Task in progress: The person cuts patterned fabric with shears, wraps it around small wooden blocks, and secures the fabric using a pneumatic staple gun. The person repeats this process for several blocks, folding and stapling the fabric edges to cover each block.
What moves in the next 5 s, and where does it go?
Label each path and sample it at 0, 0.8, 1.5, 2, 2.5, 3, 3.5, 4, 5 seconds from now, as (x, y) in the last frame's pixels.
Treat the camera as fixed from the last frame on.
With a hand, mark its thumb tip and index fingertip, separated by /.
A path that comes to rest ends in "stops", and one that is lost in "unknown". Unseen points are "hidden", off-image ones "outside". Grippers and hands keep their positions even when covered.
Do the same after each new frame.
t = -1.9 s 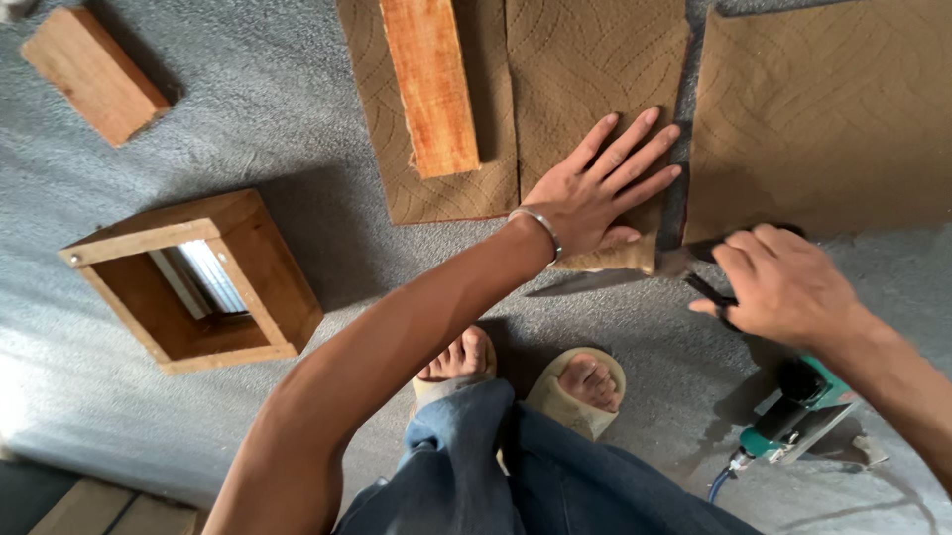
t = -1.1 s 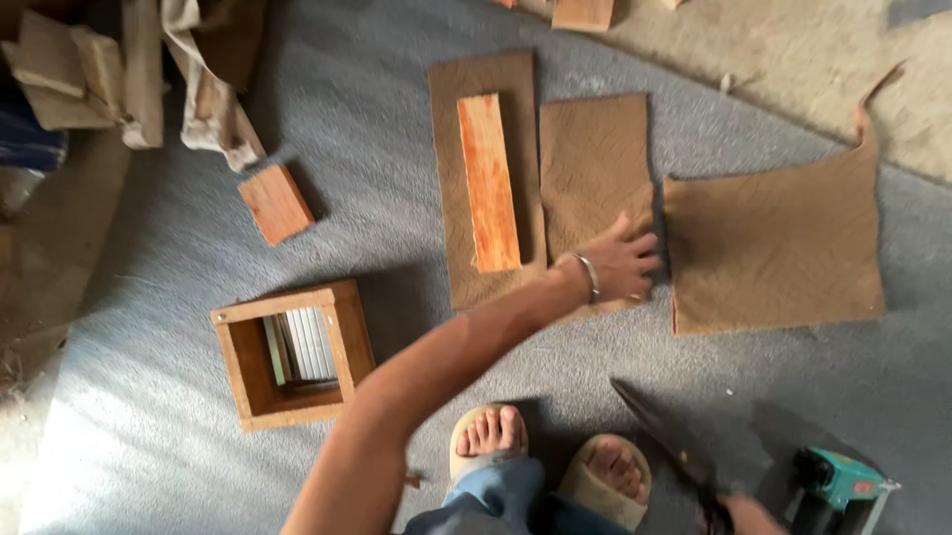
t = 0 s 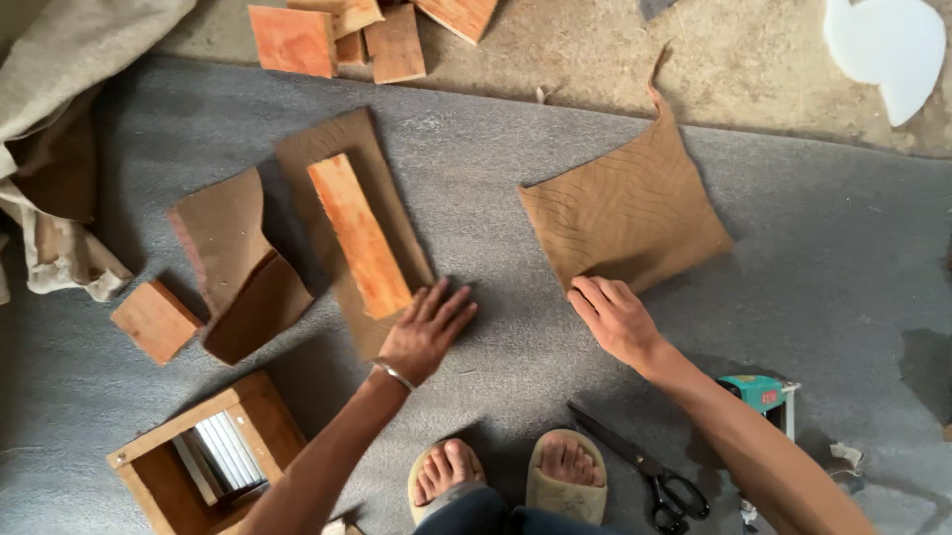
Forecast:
large black-handled shears: (643, 465) (643, 465) (643, 465) (643, 465) (643, 465) (643, 465) (643, 465) (621, 430) (636, 455)
brown patterned fabric with a thin tail: (628, 211) (529, 257) (558, 252) (497, 234) (485, 221) (503, 208) (502, 224) stops
short wooden block: hidden hidden hidden outside outside (460, 234) (467, 240) stops
left hand: (436, 330)/(475, 299) (490, 315)/(475, 316) (470, 275)/(463, 276) (410, 238)/(384, 229) (443, 286)/(438, 297) (451, 279)/(446, 288) (454, 282)/(445, 286) (443, 292)/(427, 289) (472, 297)/(434, 214)
right hand: (582, 307)/(571, 289) (631, 327)/(625, 314) (582, 344)/(600, 345) (538, 145)/(550, 129) (437, 32)/outside (456, 268)/(482, 226) (466, 284)/(487, 217) (635, 426)/(645, 404) (644, 470)/(643, 455)

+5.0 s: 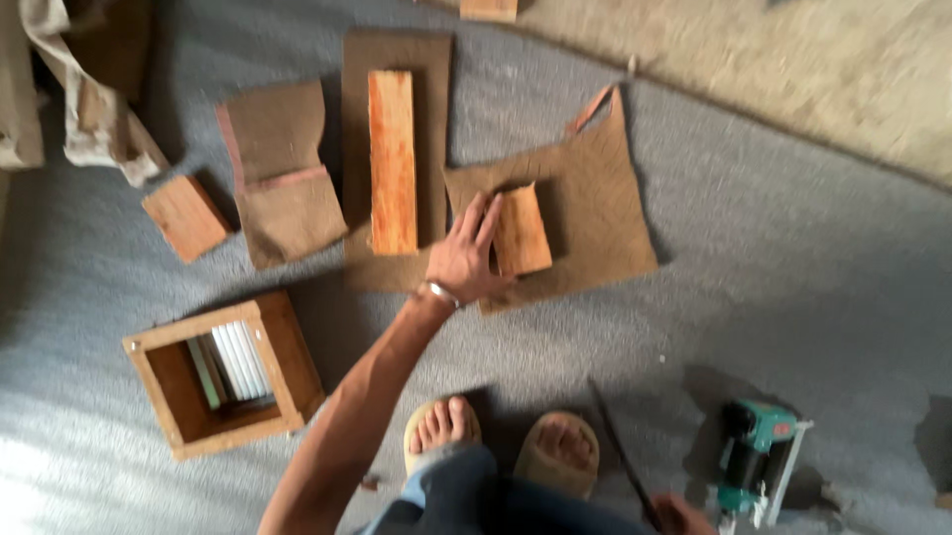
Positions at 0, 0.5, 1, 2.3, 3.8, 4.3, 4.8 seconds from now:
large black-handled shears: (632, 473) (612, 399) (617, 398) (587, 370) (594, 349) stops
brown patterned fabric with a thin tail: (568, 220) (568, 220) (568, 220) (553, 231) (545, 238) (551, 235) (552, 231)
short wooden block: (519, 230) (468, 231) (394, 220) stops
left hand: (513, 284)/(496, 193) (485, 283)/(430, 208) (535, 336)/(539, 313) (543, 332)/(557, 302) (529, 336)/(534, 303) stops
right hand: (633, 488)/(633, 472) (618, 458)/(618, 444) (614, 457)/(618, 440) (585, 424)/(592, 417) (587, 398)/(595, 401) (592, 401)/(599, 406) (588, 406)/(599, 408)

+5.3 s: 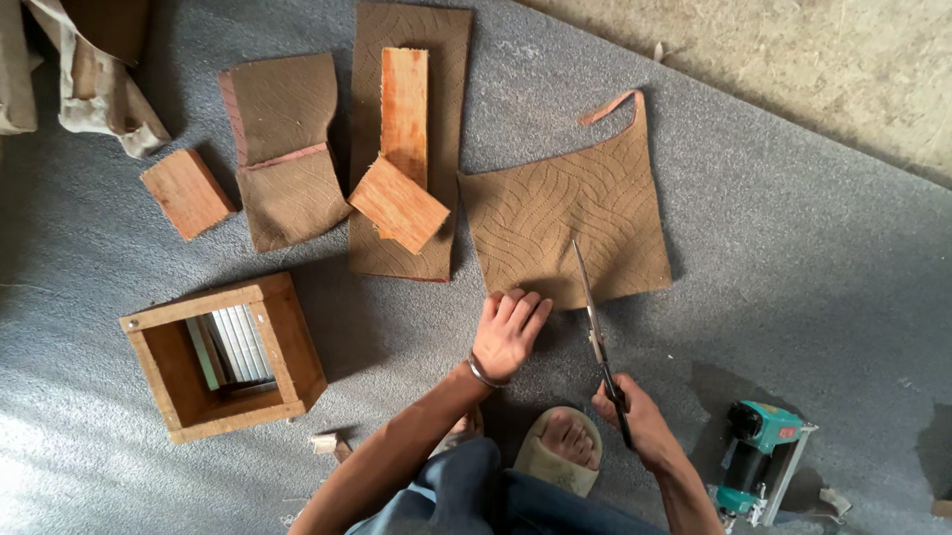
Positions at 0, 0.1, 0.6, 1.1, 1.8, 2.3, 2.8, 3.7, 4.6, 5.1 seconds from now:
large black-handled shears: (599, 346) (600, 347) (606, 351) (613, 354) (600, 320) (597, 313) (595, 298) (603, 293) (607, 380) (635, 341)
brown patterned fabric with a thin tail: (567, 226) (568, 226) (579, 233) (575, 223) (564, 218) (561, 218) (567, 218) (604, 183) (621, 179) (596, 189)
small folded brown fabric rectangle: hidden hidden hidden hidden hidden hidden hidden (508, 221) (593, 279) (593, 279)
left hand: (534, 327)/(546, 297) (535, 328)/(547, 296) (512, 325)/(521, 296) (532, 324)/(541, 290) (561, 324)/(569, 291) (558, 328)/(567, 291) (557, 330)/(567, 294) (562, 312)/(568, 285) (588, 239)/(622, 190) (577, 256)/(619, 213)
right hand: (592, 394)/(604, 401) (595, 396)/(607, 402) (599, 400)/(604, 403) (604, 395)/(620, 406) (594, 375)/(618, 377) (594, 370)/(617, 356) (596, 349)/(613, 348) (601, 344)/(613, 334) (636, 432)/(597, 430) (658, 396)/(606, 395)

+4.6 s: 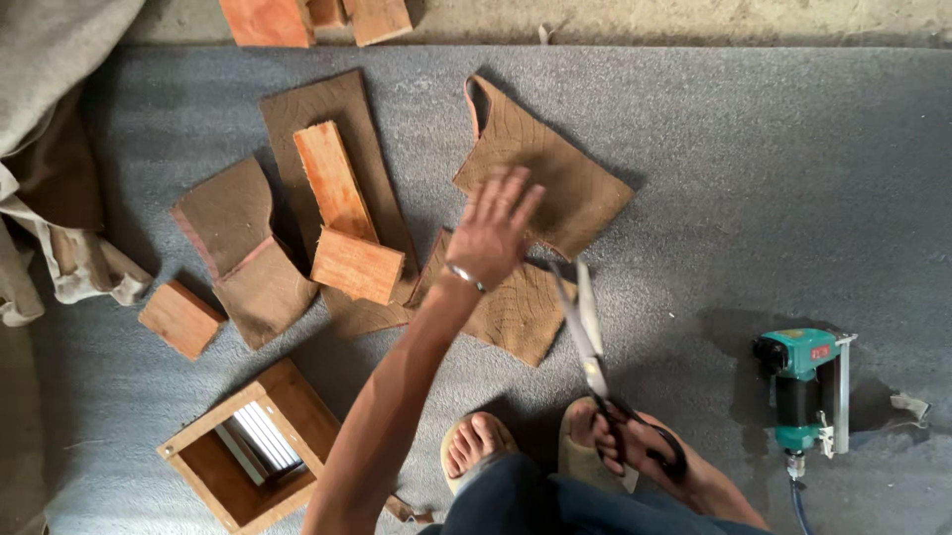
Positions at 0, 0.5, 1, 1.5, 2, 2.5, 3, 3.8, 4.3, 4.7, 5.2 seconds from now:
large black-handled shears: (593, 372) (605, 324) (600, 280) (661, 278) (632, 359) (638, 413) (617, 363) (586, 357) (588, 363) (593, 357) (681, 391)
brown patterned fabric with a thin tail: (541, 171) (531, 185) (528, 204) (516, 199) (539, 101) (551, 109) stops
small folded brown fabric rectangle: (503, 302) (503, 302) (503, 302) (503, 302) (503, 302) (511, 238) (485, 245) (497, 276) (514, 294) (519, 318) (505, 305)
left hand: (528, 241)/(542, 182) (533, 257)/(555, 202) (573, 253)/(575, 244) (541, 248)/(541, 234) (540, 241)/(566, 191) (525, 231)/(512, 185) (546, 301)/(546, 295) (565, 305)/(556, 325) (571, 342)/(569, 360) (575, 371)/(573, 377) (479, 323)/(478, 333)
right hand: (633, 418)/(600, 425) (639, 376)/(593, 389) (617, 336)/(583, 347) (647, 336)/(630, 342) (629, 407)/(622, 414) (653, 478)/(638, 466) (659, 416)/(638, 421) (645, 415)/(592, 428) (616, 411)/(579, 417) (612, 400)/(597, 409) (647, 425)/(665, 413)

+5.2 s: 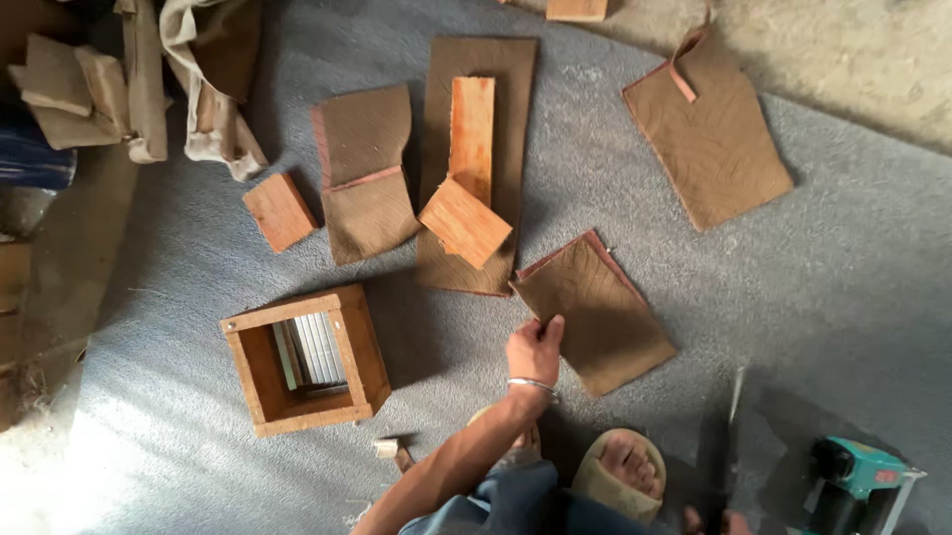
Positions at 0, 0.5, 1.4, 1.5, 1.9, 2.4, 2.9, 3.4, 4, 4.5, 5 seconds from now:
large black-handled shears: (729, 461) (721, 441) stops
long brown fabric strip: (364, 175) (364, 175) (364, 175) (364, 175) (355, 189) (369, 250) (658, 366) (645, 294) (644, 280) (661, 262) (599, 264)
brown patterned fabric with a thin tail: (708, 134) (708, 134) (611, 265) (616, 257) (493, 116) stops
small folded brown fabric rectangle: (595, 312) (564, 233) (553, 248) (556, 231) (565, 134) stops
left hand: (561, 319)/(553, 328) (544, 223)/(527, 218) (591, 271)/(586, 249) (592, 276)/(582, 258) (413, 166)/(384, 128) (418, 328)/(442, 300) (569, 283)/(561, 246) (555, 287)/(534, 260) (554, 293)/(533, 276) (556, 320)/(560, 311) (545, 262)/(537, 270)
right hand: (676, 481)/(697, 476) (730, 288)/(763, 267) (615, 320)/(620, 301) (632, 331)/(637, 312) (692, 337)/(719, 305) (674, 368)/(693, 324) (715, 382)/(695, 328) (742, 283)/(757, 263) (752, 267)/(797, 243) (733, 446)/(757, 437) (613, 440)/(627, 428)

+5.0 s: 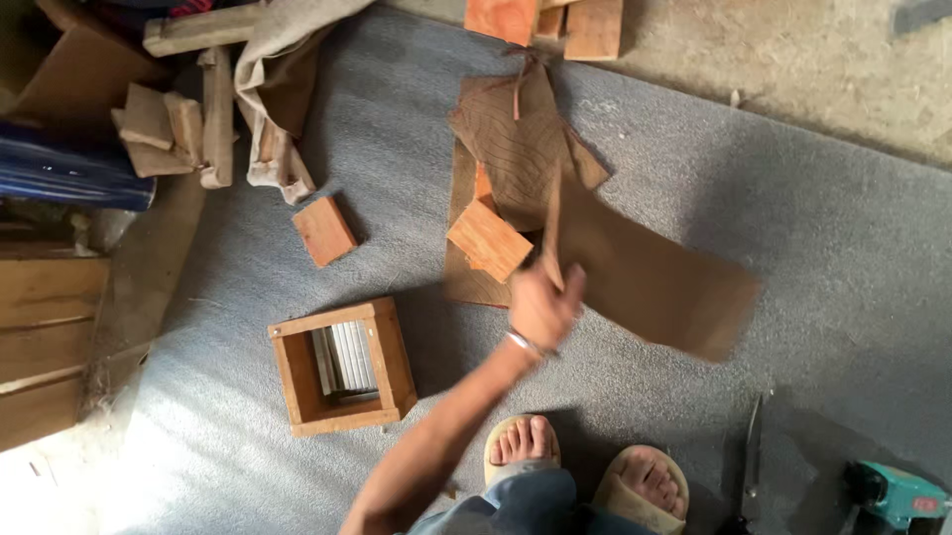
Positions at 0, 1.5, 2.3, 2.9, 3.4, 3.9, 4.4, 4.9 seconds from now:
long brown fabric strip: (632, 275) hidden (443, 163) stops
square brown fabric with reddish back: hidden outside (535, 288) (603, 291) (546, 211) (561, 62) (548, 76) (548, 76)
larger brown fabric with reddish back: hidden outside hidden hidden outside outside (651, 314) (650, 301)
left hand: (579, 273)/(571, 281) (604, 241)/(602, 196) (532, 338)/(542, 338) (552, 366)/(554, 326) (515, 266)/(518, 248) (582, 271)/(574, 239) (529, 257)/(565, 258) (607, 332)/(606, 298)
right hand: (642, 472)/(657, 461) outside (668, 367)/(686, 336) (658, 355)/(661, 342) outside outside (792, 356)/(780, 345) (741, 316)/(744, 309)

